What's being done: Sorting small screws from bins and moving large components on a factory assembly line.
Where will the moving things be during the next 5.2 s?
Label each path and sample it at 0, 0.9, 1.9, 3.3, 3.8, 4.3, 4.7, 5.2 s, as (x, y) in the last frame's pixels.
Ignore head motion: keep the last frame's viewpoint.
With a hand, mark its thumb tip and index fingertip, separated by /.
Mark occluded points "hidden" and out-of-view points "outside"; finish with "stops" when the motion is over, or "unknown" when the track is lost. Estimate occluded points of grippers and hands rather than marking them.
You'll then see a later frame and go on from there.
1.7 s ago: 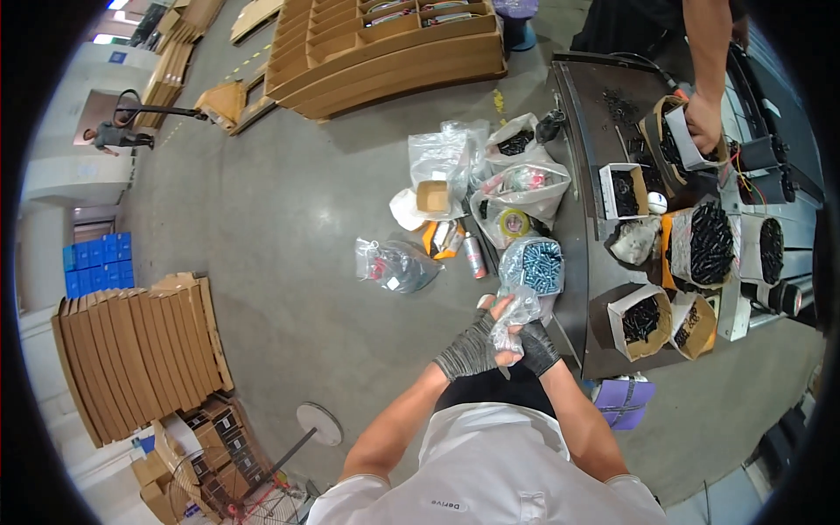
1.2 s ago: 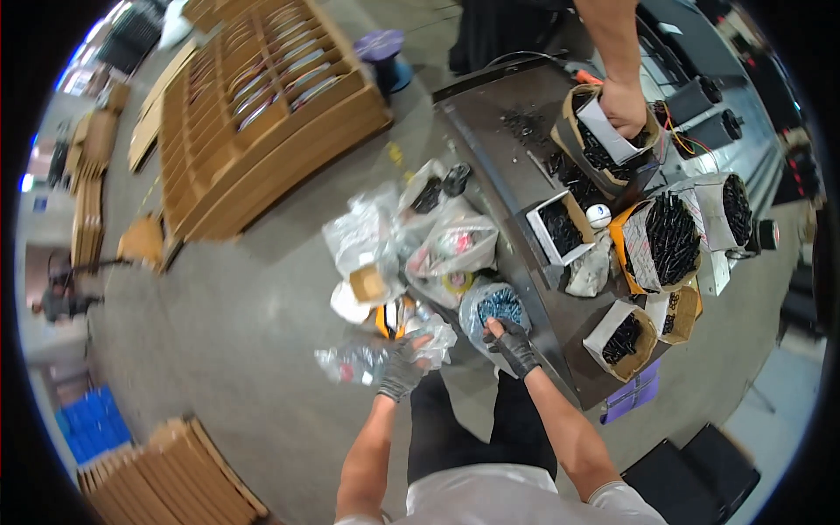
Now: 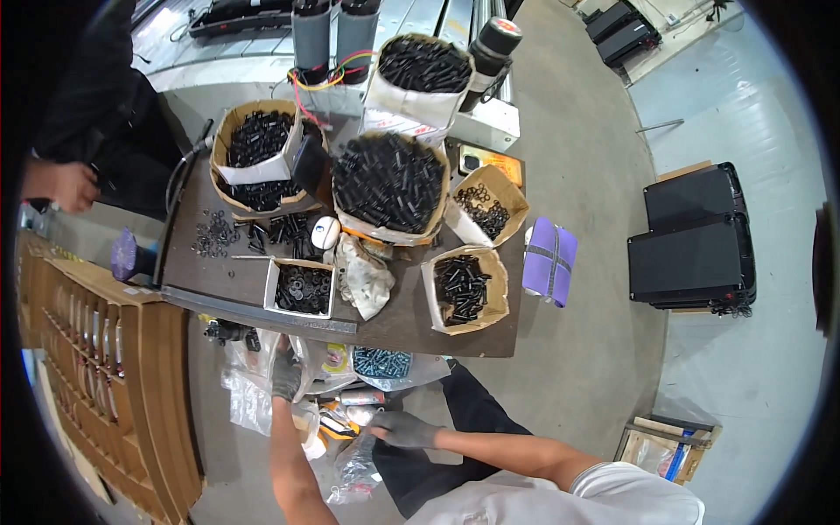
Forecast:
handful of black screws: hidden (420, 288) (454, 280) (528, 276) (529, 311) (524, 296) (509, 284) (502, 243)
left hand: (276, 384)/(263, 359) (450, 456)/(441, 450) (477, 333)/(459, 329) (532, 279)/(520, 275) (529, 299)/(521, 300) (524, 286)/(513, 286) (510, 272)/(501, 271) (506, 237)/(494, 235)
right hand: (357, 445)/(353, 441) (430, 296)/(412, 287) (464, 269)/(445, 270) (535, 265)/(530, 266) (453, 219)/(449, 220) (463, 218)/(452, 221) (483, 199)/(472, 204) (498, 196)/(485, 200)

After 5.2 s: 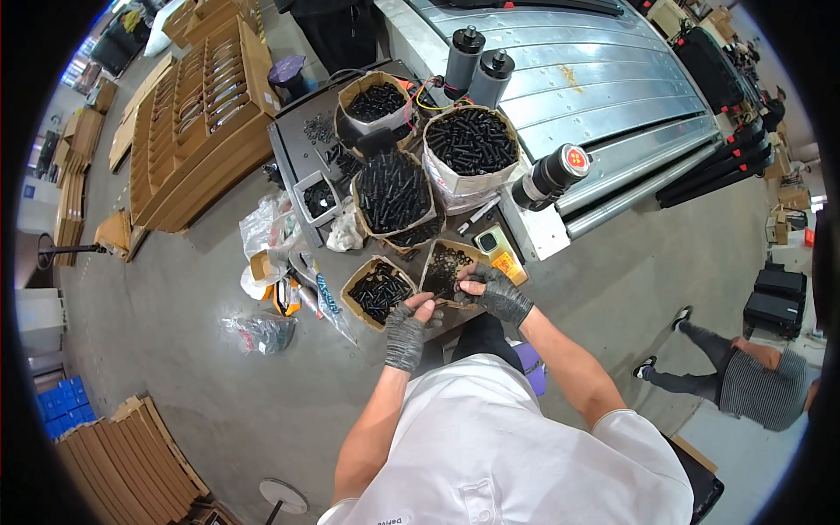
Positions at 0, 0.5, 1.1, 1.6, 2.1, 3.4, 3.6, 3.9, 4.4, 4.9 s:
handful of black screws: (428, 304) (433, 301) (439, 298) (441, 299) (444, 302) (435, 292) (434, 292) (435, 292) (441, 292) (429, 286)
left hand: (432, 304)/(432, 296) (435, 300)/(436, 292) (440, 301)/(439, 295) (443, 301)/(440, 296) (439, 299)/(445, 297) (433, 292)/(436, 285) (434, 293)/(435, 284) (436, 294)/(436, 285) (441, 295)/(439, 286) (430, 289)/(425, 281)

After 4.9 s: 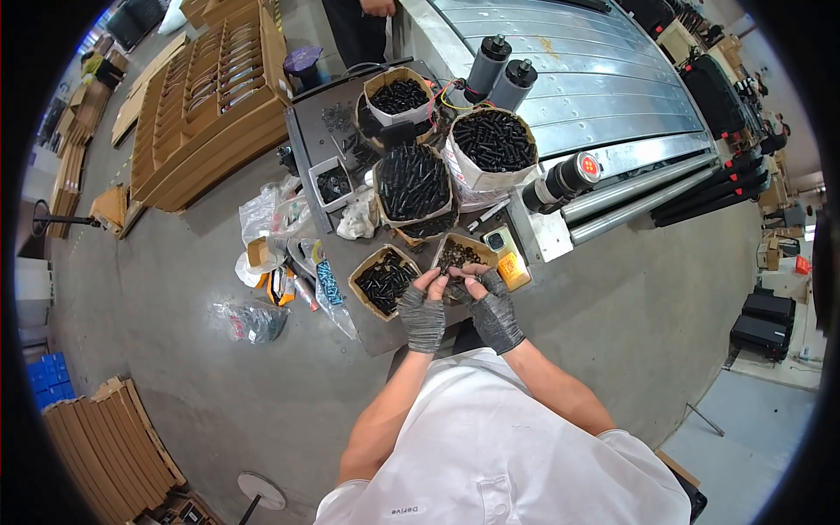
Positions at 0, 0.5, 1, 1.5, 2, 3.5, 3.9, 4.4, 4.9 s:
handful of black screws: (442, 276) (438, 274) (438, 276) (441, 279) (436, 277) (416, 329) (466, 317) hidden hidden
left hand: (443, 278)/(439, 270) (436, 275)/(433, 268) (435, 273)/(435, 266) (435, 274)/(436, 269) (436, 273)/(439, 269) (417, 324)/(421, 316) (474, 314)/(476, 310) (531, 298)/(529, 309) (659, 234)/(653, 240)
right hand: (469, 281)/(465, 269) (462, 283)/(464, 269) (460, 286)/(457, 276) (459, 290)/(458, 285) (466, 278)/(467, 257) (432, 181)/(429, 174) (483, 301)/(482, 297) (624, 319)/(621, 326) (658, 336)/(655, 338)

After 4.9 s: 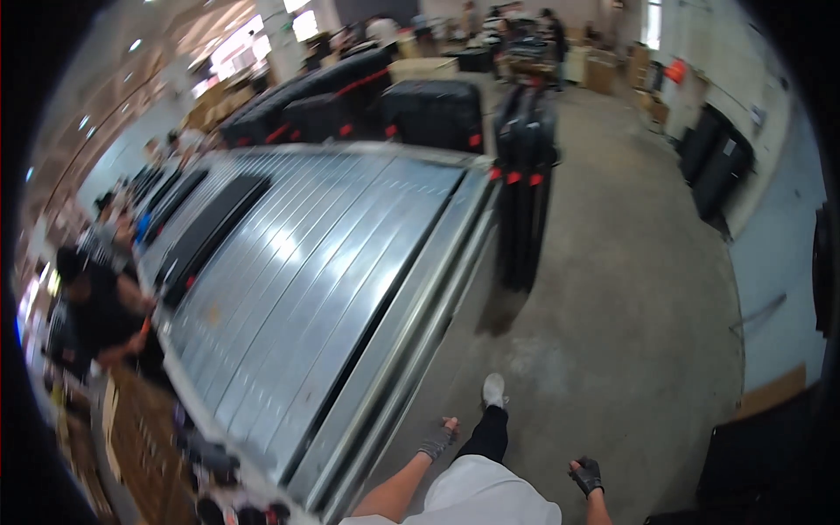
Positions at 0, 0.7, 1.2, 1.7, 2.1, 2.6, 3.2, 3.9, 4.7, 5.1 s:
black treadmill deck with white stripe: (535, 197) (535, 197) (523, 207) (534, 209) (549, 234) (522, 275) (520, 338) (504, 370) (389, 335) (383, 319)
left hand: (454, 418)/(458, 425) (560, 119)/(559, 117) (546, 108)/(540, 101) (572, 111)/(568, 103) (582, 129)/(578, 115) (564, 201)/(556, 178) (508, 366)/(499, 356) (414, 494)/(403, 488) (447, 435)/(456, 442) (385, 415)/(393, 388)
right hand: (572, 467)/(572, 469) (599, 392)/(596, 396) (622, 223)/(619, 227) (567, 130)/(566, 125) (590, 142)/(585, 146) (585, 195)/(578, 184) (555, 260)/(537, 251) (529, 281)/(520, 278) (492, 293)/(509, 299) (479, 262)/(462, 279)

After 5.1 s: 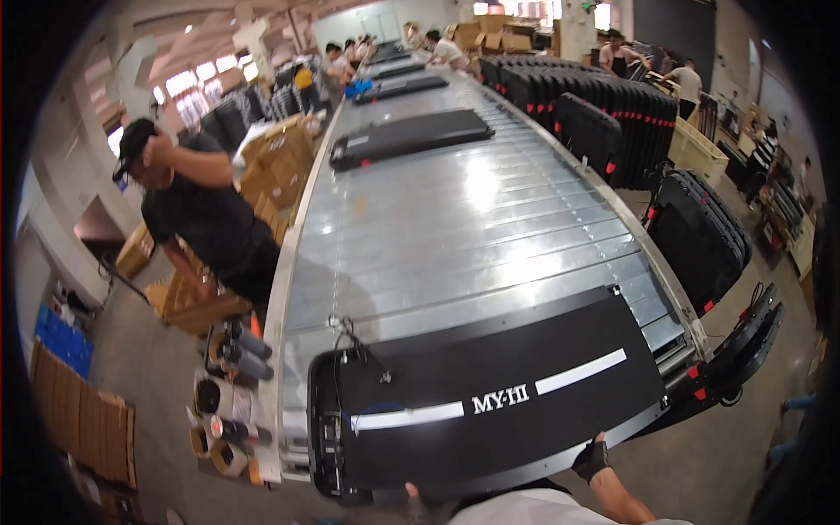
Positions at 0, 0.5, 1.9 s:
black treadmill deck with white stripe: (488, 400) (466, 304) (672, 309)
left hand: (403, 487)/(434, 463) (408, 380)/(405, 378) (778, 315)/(779, 301)
right hand: (605, 428)/(579, 423) (553, 343)/(542, 338) outside

